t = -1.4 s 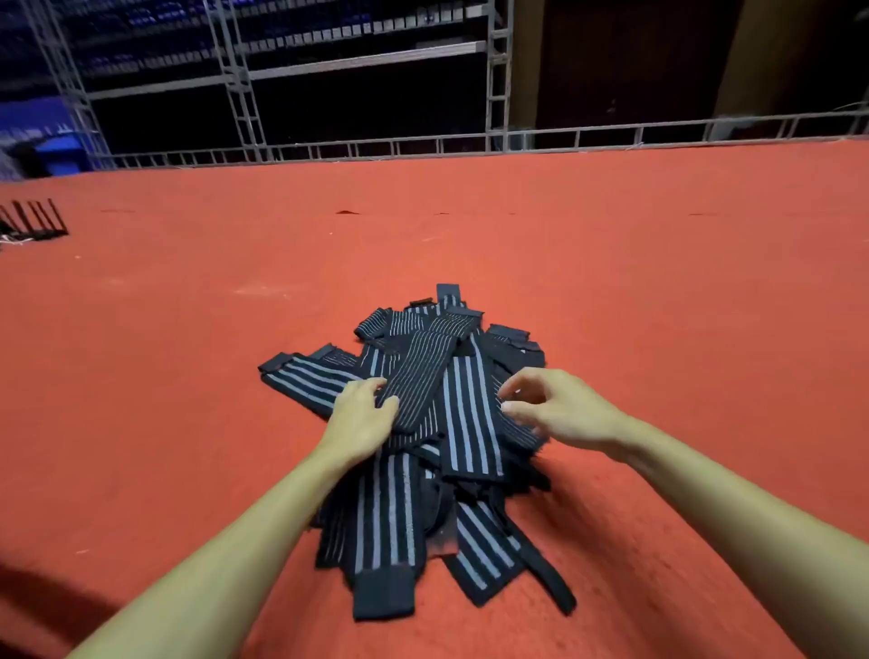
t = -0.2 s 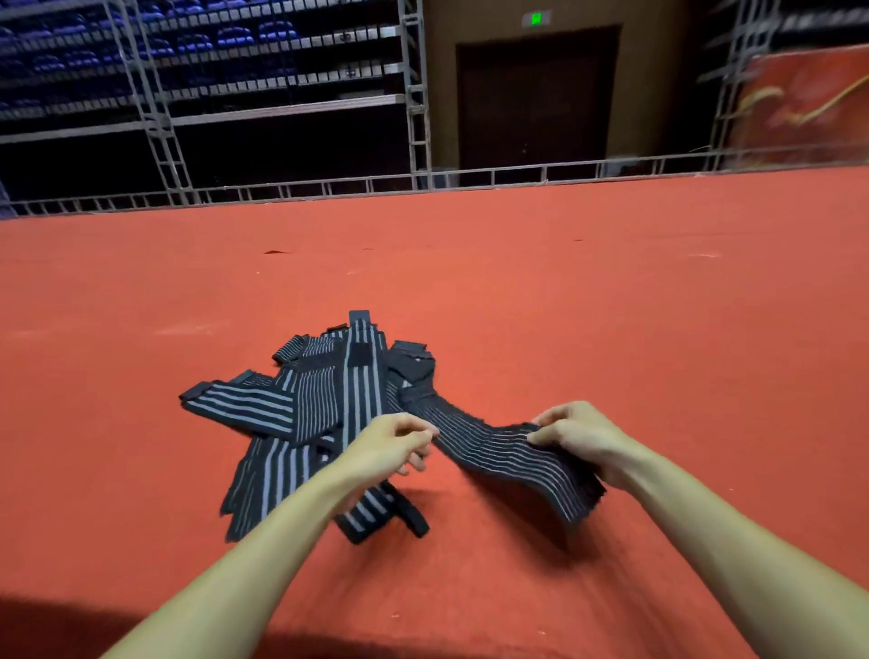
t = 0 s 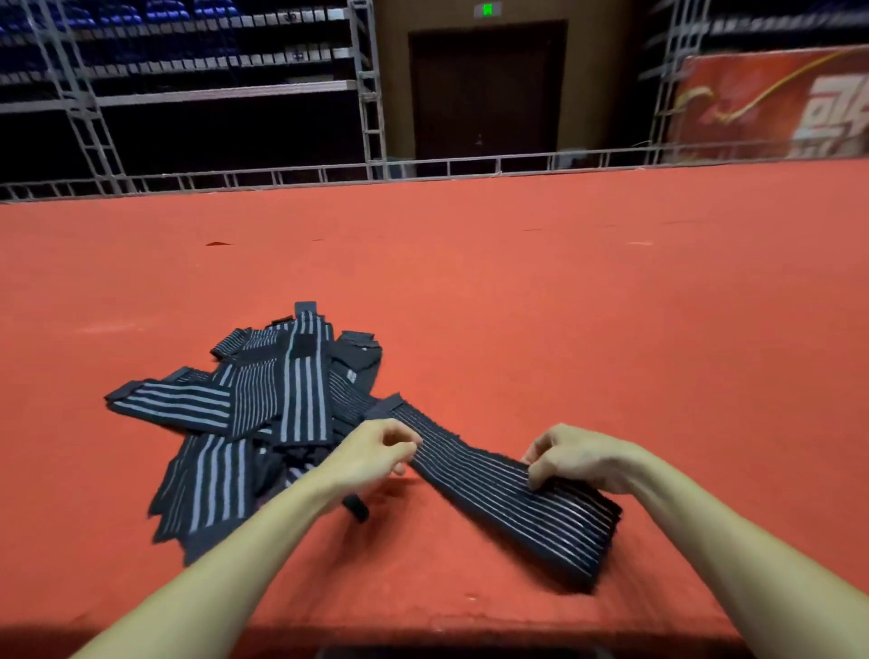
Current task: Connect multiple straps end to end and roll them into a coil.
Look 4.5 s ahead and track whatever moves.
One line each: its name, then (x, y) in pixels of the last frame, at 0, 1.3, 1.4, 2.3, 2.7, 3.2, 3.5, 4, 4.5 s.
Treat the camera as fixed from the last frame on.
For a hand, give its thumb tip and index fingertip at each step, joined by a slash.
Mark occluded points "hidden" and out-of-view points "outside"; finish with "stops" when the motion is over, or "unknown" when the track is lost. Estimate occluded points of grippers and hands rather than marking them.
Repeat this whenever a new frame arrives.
black pinstriped strap: (496, 492) (475, 457) (489, 444) (586, 487) (552, 476) (518, 414) stops
left hand: (411, 445)/(422, 446) (418, 346)/(405, 328) (452, 383)/(450, 362) (560, 419)/(564, 417) (529, 442)/(515, 403) (487, 423)/(496, 408) (362, 401)/(374, 396) (266, 438)/(266, 411) (261, 425)/(264, 410)
right hand: (531, 487)/(524, 480) (432, 320)/(429, 321) (451, 290)/(448, 292) (585, 300)/(575, 292) (553, 355)/(554, 349) (536, 380)/(530, 363) (445, 380)/(439, 365) (322, 395)/(314, 387) (289, 405)/(283, 400)

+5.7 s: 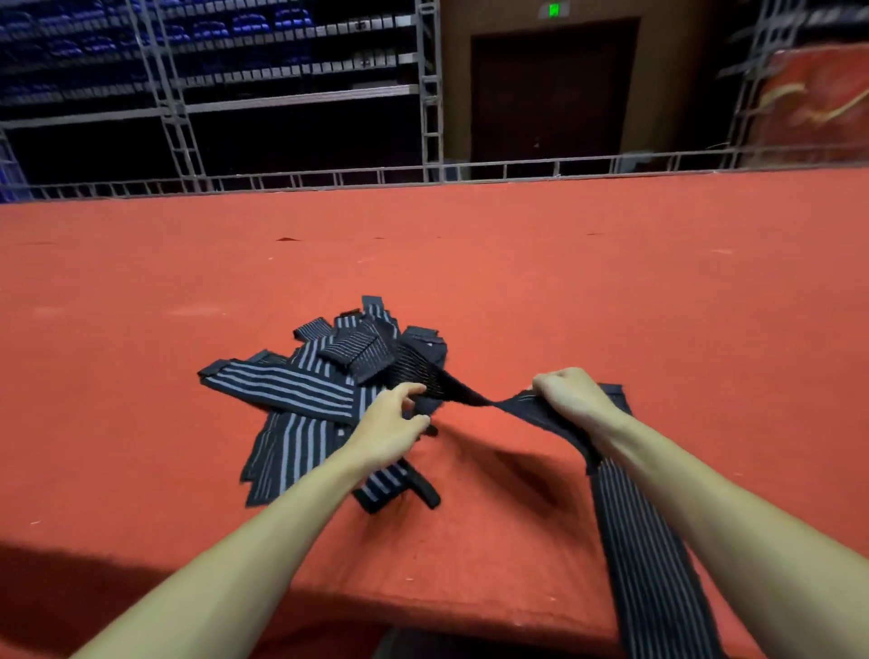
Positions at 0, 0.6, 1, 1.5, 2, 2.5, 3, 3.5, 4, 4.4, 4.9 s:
black pinstriped strap: (645, 537) (645, 537) (645, 537) (645, 537) (645, 537) (645, 537) (645, 537) (645, 537) (636, 486) (669, 493) (648, 519)
black pinstriped strap: (489, 402) (509, 445) (507, 457) (569, 470) (586, 384) (555, 506) (526, 517) (510, 528) stops
left hand: (426, 416)/(427, 388) (426, 430)/(442, 432) (426, 423)/(436, 426) (446, 414)/(451, 416) (571, 391)/(590, 379) (560, 437)/(574, 437) (530, 439)/(516, 410) (551, 431)/(565, 435) (554, 430)/(555, 434) (571, 438)/(560, 396) (598, 435)/(604, 431)
right hand: (537, 390)/(528, 407) (527, 421)/(516, 415) (436, 403)/(433, 406) (523, 353)/(519, 344) (600, 236)/(584, 231) (570, 326)/(567, 322) (547, 373)/(551, 369) (612, 385)/(614, 382) (613, 392)/(619, 390) (587, 358)/(593, 356) (598, 290)/(604, 292)

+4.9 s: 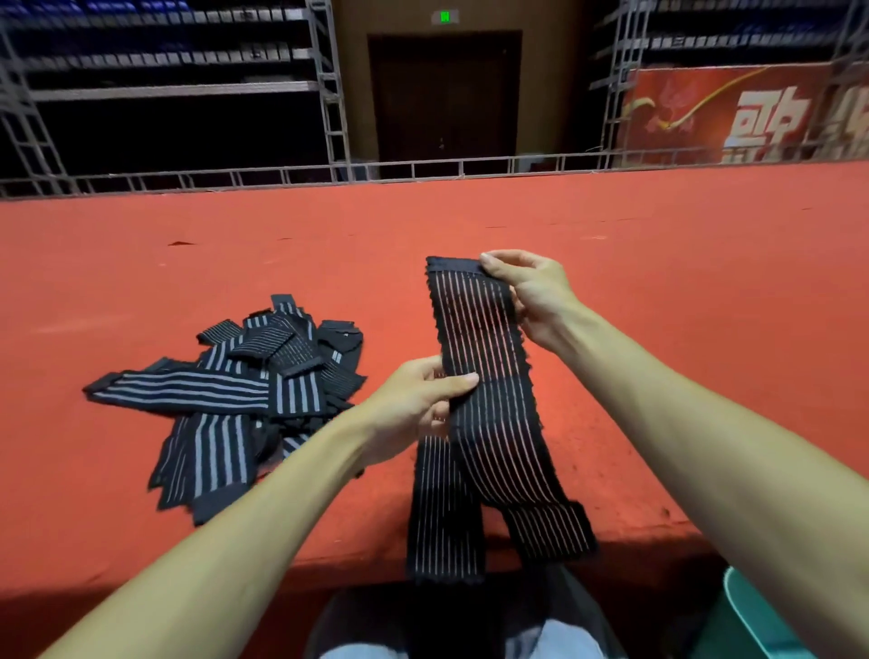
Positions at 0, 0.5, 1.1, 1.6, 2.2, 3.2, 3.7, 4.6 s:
black pinstriped strap: (496, 414) (452, 476) (451, 438) (452, 438) (446, 423) (461, 457) stops
left hand: (482, 380)/(488, 378) (440, 408)/(446, 424) (422, 354)/(425, 353) (423, 360)/(424, 359) (428, 306)/(436, 311) (440, 351)/(446, 347) (440, 376)/(444, 371) (435, 382)/(442, 371)
right hand: (476, 261)/(481, 263) (464, 352)/(465, 348) (451, 353)/(451, 351) (450, 359)/(449, 359) (457, 307)/(457, 304) (460, 333)/(456, 357) (457, 371)/(452, 379) (451, 367)/(448, 380)

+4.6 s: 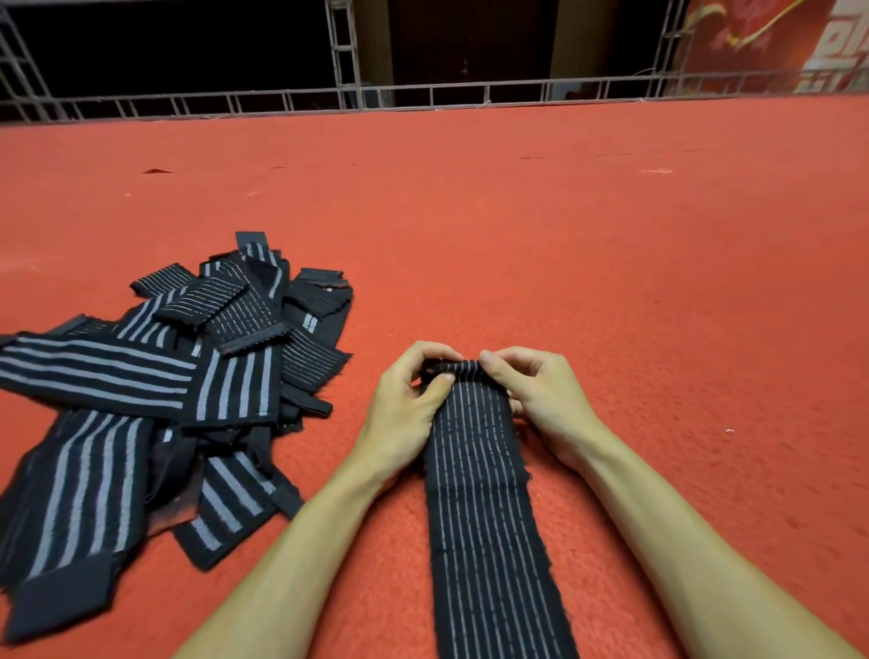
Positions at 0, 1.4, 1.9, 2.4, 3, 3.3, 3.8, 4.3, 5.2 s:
black pinstriped strap: (489, 503) (484, 488) (473, 482) (481, 474) (476, 484) (480, 479) (478, 466) (472, 444) (472, 415)
left hand: (452, 375)/(465, 360) (451, 355)/(460, 347) (452, 372)/(453, 343) (459, 364)/(457, 346) (450, 382)/(452, 354) (457, 368)/(459, 337) (461, 377)/(453, 347) (460, 382)/(465, 331) (453, 391)/(455, 357)
right hand: (478, 352)/(472, 372) (475, 378)/(479, 361) (477, 356)/(470, 351) (483, 371)/(484, 348) (479, 351)/(466, 345) (476, 368)/(471, 355) (494, 397)/(479, 367) (475, 358)/(470, 357) (482, 344)/(470, 356)

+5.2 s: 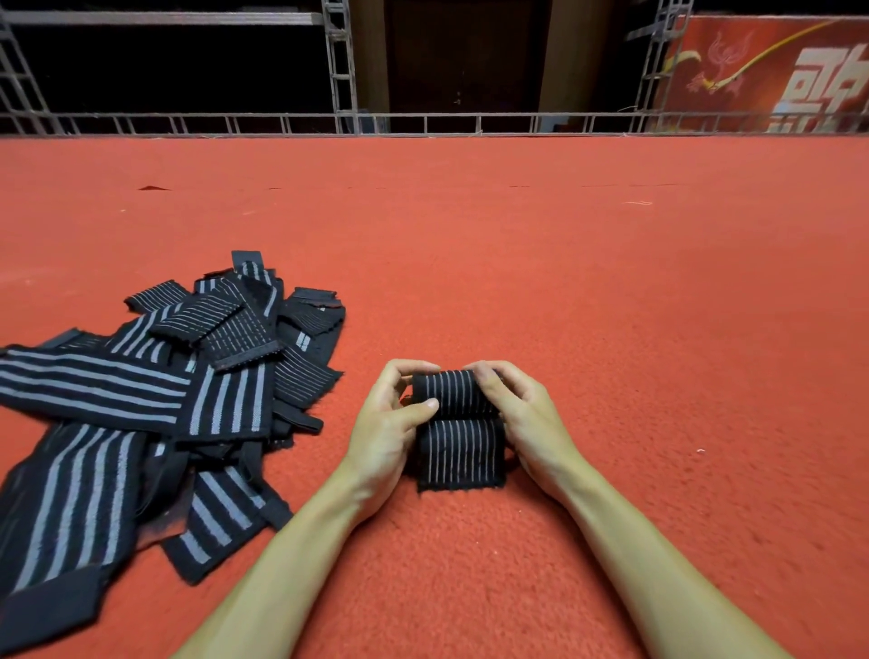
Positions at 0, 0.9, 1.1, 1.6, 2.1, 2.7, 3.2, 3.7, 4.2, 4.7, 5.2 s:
black pinstriped strap: (458, 432) (463, 399) (461, 393) (531, 384) (732, 394) (727, 384) (750, 378) stops
black pinstriped strap: (454, 394) (463, 399) (461, 393) (531, 384) (732, 394) (727, 384) (750, 378) stops
black pinstriped strap: (228, 327) (228, 327) (228, 327) (228, 327) (228, 327) (228, 327) (228, 327) (228, 327) (204, 334) (304, 342) (478, 431)
left hand: (440, 410)/(443, 378) (457, 416)/(441, 369) (448, 414)/(438, 369) (524, 382)/(510, 366) (735, 399)/(723, 375) (645, 370)/(631, 341) (307, 393)/(344, 380) (168, 412)/(195, 401) (172, 399)/(190, 400) (267, 387)/(274, 361) (509, 465)/(498, 449)
right hand: (469, 366)/(457, 376) (476, 379)/(471, 363) (476, 373)/(468, 372) (560, 388)/(560, 367) (770, 388)/(765, 370) (776, 363)/(765, 338) (427, 387)/(424, 373) (276, 372)/(278, 365) (253, 346)/(275, 338) (426, 331)/(417, 322) (563, 412)/(550, 411)

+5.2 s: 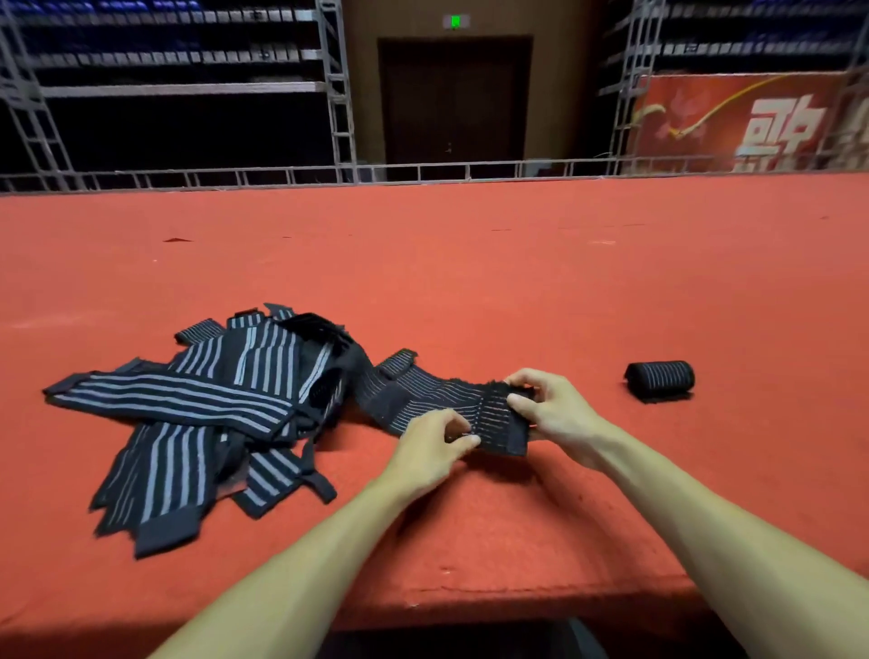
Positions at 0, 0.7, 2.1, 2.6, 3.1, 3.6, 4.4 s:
black pinstriped strap: (445, 402) (478, 387) (584, 468) (555, 450) (532, 447) stops
black pinstriped strap: hidden (378, 424) (378, 424) (378, 424) (378, 424) (378, 424) (457, 380)
left hand: (474, 438)/(468, 429) (363, 452)/(370, 459) (524, 417)/(516, 419) (518, 409)/(518, 408) (486, 429)/(502, 421) (334, 465)/(360, 447) (450, 389)/(456, 384)
right hand: (508, 397)/(498, 395) (556, 335)/(560, 329) (548, 332)/(539, 326) (531, 367)/(533, 359) (520, 384)/(509, 373) (390, 437)/(409, 407) (512, 359)/(492, 352)

